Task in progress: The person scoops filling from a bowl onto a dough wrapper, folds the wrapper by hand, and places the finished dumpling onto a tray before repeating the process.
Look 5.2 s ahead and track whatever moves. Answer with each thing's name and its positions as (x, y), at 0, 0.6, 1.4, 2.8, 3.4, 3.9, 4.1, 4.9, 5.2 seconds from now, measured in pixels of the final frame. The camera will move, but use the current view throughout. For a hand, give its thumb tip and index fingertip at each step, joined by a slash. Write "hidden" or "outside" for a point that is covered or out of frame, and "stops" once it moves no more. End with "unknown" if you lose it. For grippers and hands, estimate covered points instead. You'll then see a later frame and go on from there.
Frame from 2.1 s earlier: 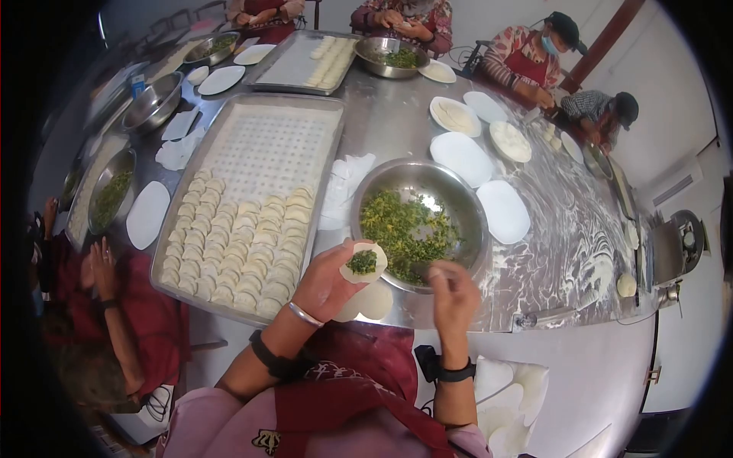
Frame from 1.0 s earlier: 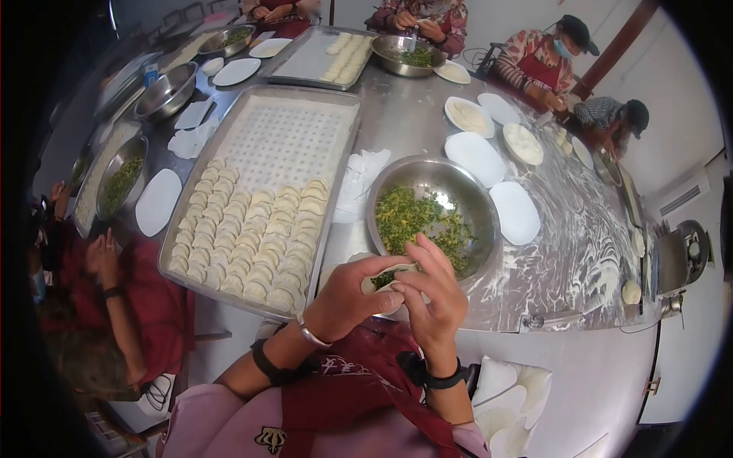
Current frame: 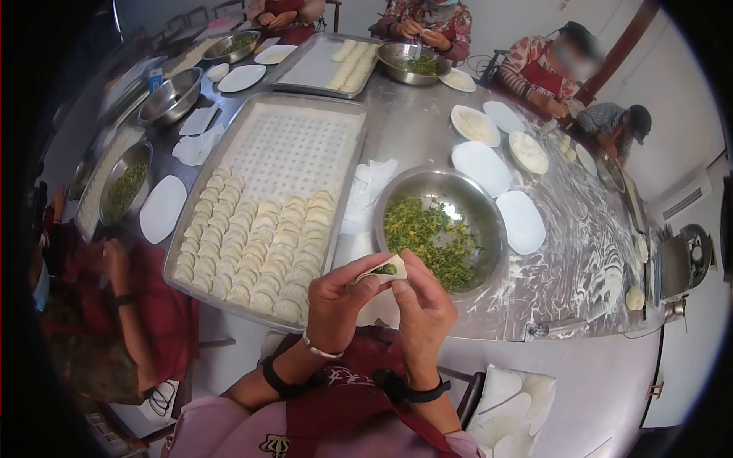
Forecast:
dumpling wrapper with green filling: (385, 270) (376, 279) (370, 289) (361, 305) (361, 295) (365, 300) (368, 304) (364, 313) (365, 310)
left hand: (373, 278)/(383, 257) (370, 290)/(377, 267) (362, 295)/(366, 270) (358, 308)/(370, 270) (364, 307)/(368, 276) (362, 311)/(371, 279) (363, 312)/(370, 279) (362, 320)/(371, 282) (359, 318)/(363, 272)
right hand: (393, 284)/(403, 262) (386, 287)/(391, 275) (371, 295)/(377, 282) (366, 307)/(364, 286) (368, 299)/(372, 290) (363, 307)/(365, 283) (361, 308)/(363, 290) (355, 317)/(353, 301) (354, 310)/(355, 300)

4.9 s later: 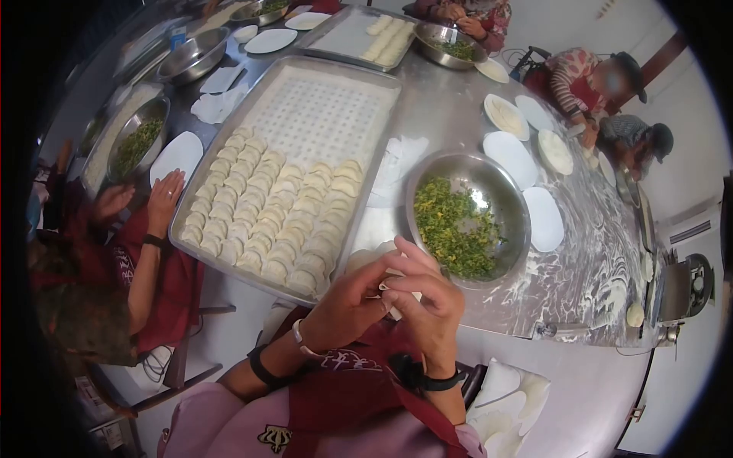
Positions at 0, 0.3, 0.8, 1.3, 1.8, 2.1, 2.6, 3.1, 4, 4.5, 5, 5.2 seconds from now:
dumpling wrapper with green filling: (395, 293) (396, 290) (385, 298) (362, 315) (352, 305) (352, 305) (356, 308) (356, 309) (350, 327) (354, 308) (358, 307) (357, 315)
left hand: (392, 300)/(406, 260) (388, 297)/(397, 249) (374, 310)/(390, 272) (360, 321)/(370, 287) (356, 315)/(361, 286) (352, 319)/(359, 288) (339, 308)/(362, 279) (342, 309)/(364, 280) (339, 307)/(372, 306) (356, 326)/(372, 294) (353, 322)/(363, 294) (356, 325)/(368, 300)
right hand: (385, 296)/(386, 278) (386, 289)/(388, 278) (366, 309)/(365, 282) (347, 318)/(351, 301) (342, 309)/(344, 281) (341, 320)/(344, 277) (345, 309)/(358, 272) (365, 305)/(368, 297) (356, 335)/(355, 317) (360, 313)/(359, 301) (355, 313)/(356, 304) (356, 315)/(355, 308)

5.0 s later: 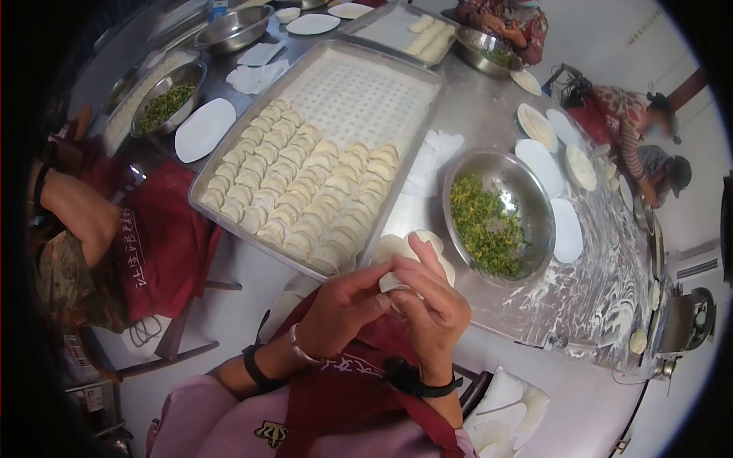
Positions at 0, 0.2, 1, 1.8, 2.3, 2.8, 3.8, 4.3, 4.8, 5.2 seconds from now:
dumpling wrapper with green filling: (394, 284) (392, 292) (394, 299) (384, 292) (391, 289) (388, 290) (386, 267) (355, 124) (383, 131) (386, 142)
left hand: (386, 300)/(398, 273) (389, 304)/(403, 280) (391, 311)/(409, 292) (395, 308)/(408, 274) (380, 282)/(405, 268) (371, 275)/(402, 266) (398, 277)/(413, 250) (370, 124)/(379, 109) (394, 127)/(401, 121) (393, 136)/(403, 133)
right hand: (392, 289)/(395, 278) (392, 292)/(392, 284) (387, 301)/(389, 288) (380, 304)/(384, 276) (380, 298)/(384, 264) (381, 297)/(393, 257) (477, 309)/(470, 297) (487, 295)/(482, 291) (483, 291)/(482, 287) (485, 288)/(483, 283)

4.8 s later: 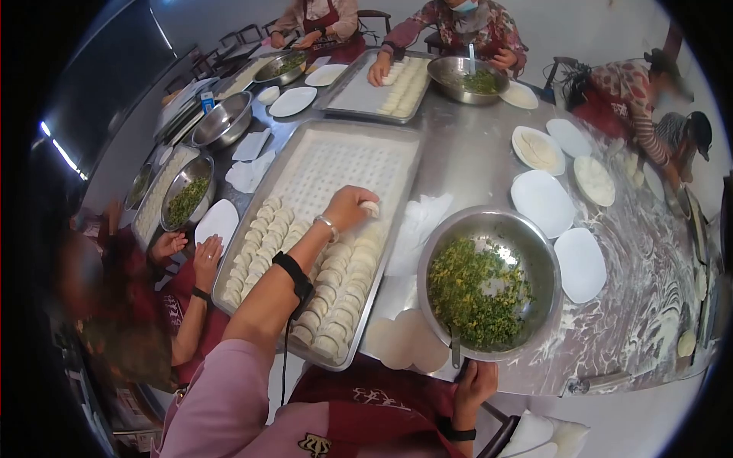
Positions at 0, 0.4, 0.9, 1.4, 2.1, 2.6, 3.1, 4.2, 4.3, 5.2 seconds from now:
dumpling wrapper with green filling: (369, 210) (377, 217) stops
left hand: (369, 212)/(375, 202) (374, 217)/(384, 210) (377, 218)/(387, 210) (377, 218)/(385, 212) (370, 231)/(373, 224) (372, 229)/(373, 225) (374, 230)/(379, 226) (310, 221)/(315, 214) (301, 242)/(306, 235) (381, 391)/(387, 387)
right hand: (474, 362)/(475, 357) (475, 359)/(476, 353) (475, 358)/(476, 353) (474, 359)/(476, 353) (474, 360)/(475, 353) (473, 360)/(476, 352) (473, 359)/(475, 353) (470, 359)/(472, 353) (468, 360)/(470, 352) (407, 370)/(426, 339)

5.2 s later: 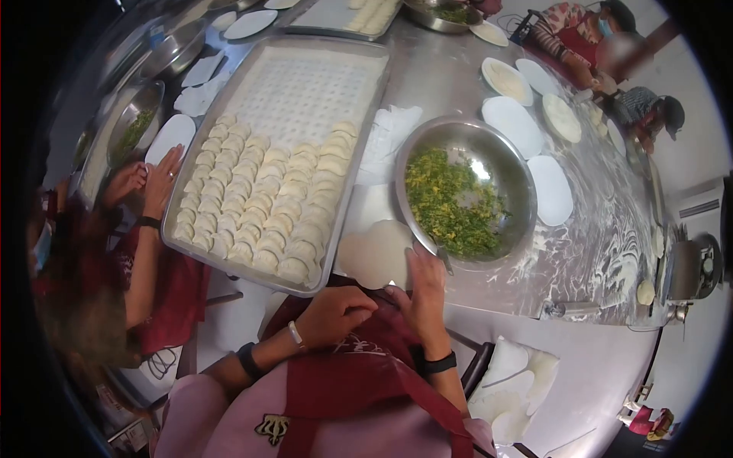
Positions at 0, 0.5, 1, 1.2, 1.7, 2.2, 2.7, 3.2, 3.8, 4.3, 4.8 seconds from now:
round dough wrapper: (397, 269) (397, 269) (397, 277) (403, 273) (419, 277) (428, 301) (399, 291) (390, 244) (390, 220) (388, 205) (416, 195)
flat metal filling spatula: (444, 260) (444, 260) (444, 260) (444, 260) (444, 260) (444, 260) (444, 260) (505, 227) (482, 212) (468, 205) (490, 209)
left hand: (366, 315)/(372, 309) (357, 325)/(361, 317) (359, 322)/(364, 316) (365, 323)/(369, 315) (392, 303)/(397, 304) (400, 276)/(417, 290) (401, 278)/(418, 276) (390, 239)/(406, 231) (388, 214)/(403, 203) (384, 194)/(400, 185) (407, 171)/(430, 170)
right hand: (389, 288)/(409, 250) (392, 269)/(407, 239) (396, 263)/(402, 252) (416, 261)/(422, 258) (439, 274)/(445, 272) (447, 296)/(442, 291) (443, 274)/(454, 251) (520, 230)/(519, 227) (497, 208)/(492, 208) (491, 207)/(485, 203) (512, 215)/(505, 208)

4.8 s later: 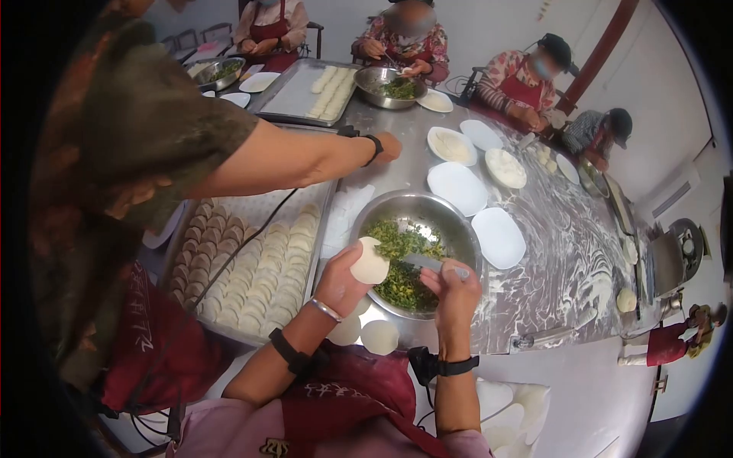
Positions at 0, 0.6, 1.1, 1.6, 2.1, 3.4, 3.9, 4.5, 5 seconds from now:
round dough wrapper: (369, 261) (377, 264) (372, 269) (359, 261) (362, 265) (382, 282) stops
flat metal filling spatula: (433, 264) (411, 272) (434, 273) (433, 264) (442, 264) (420, 287) (419, 285) (423, 286) (440, 293)
left hand: (356, 243)/(375, 239) (361, 241)/(384, 239) (359, 251)/(382, 250) (342, 242)/(362, 242) (346, 245)/(366, 244) (365, 261)/(391, 261) (370, 268)/(391, 265) stops
right hand: (447, 265)/(442, 261) (439, 293)/(437, 284) (461, 275)/(455, 272) (443, 259)/(438, 259) (456, 265)/(450, 261) (447, 286)/(442, 282) (449, 293)/(445, 286) (456, 294)/(452, 288) (463, 297)/(460, 291)

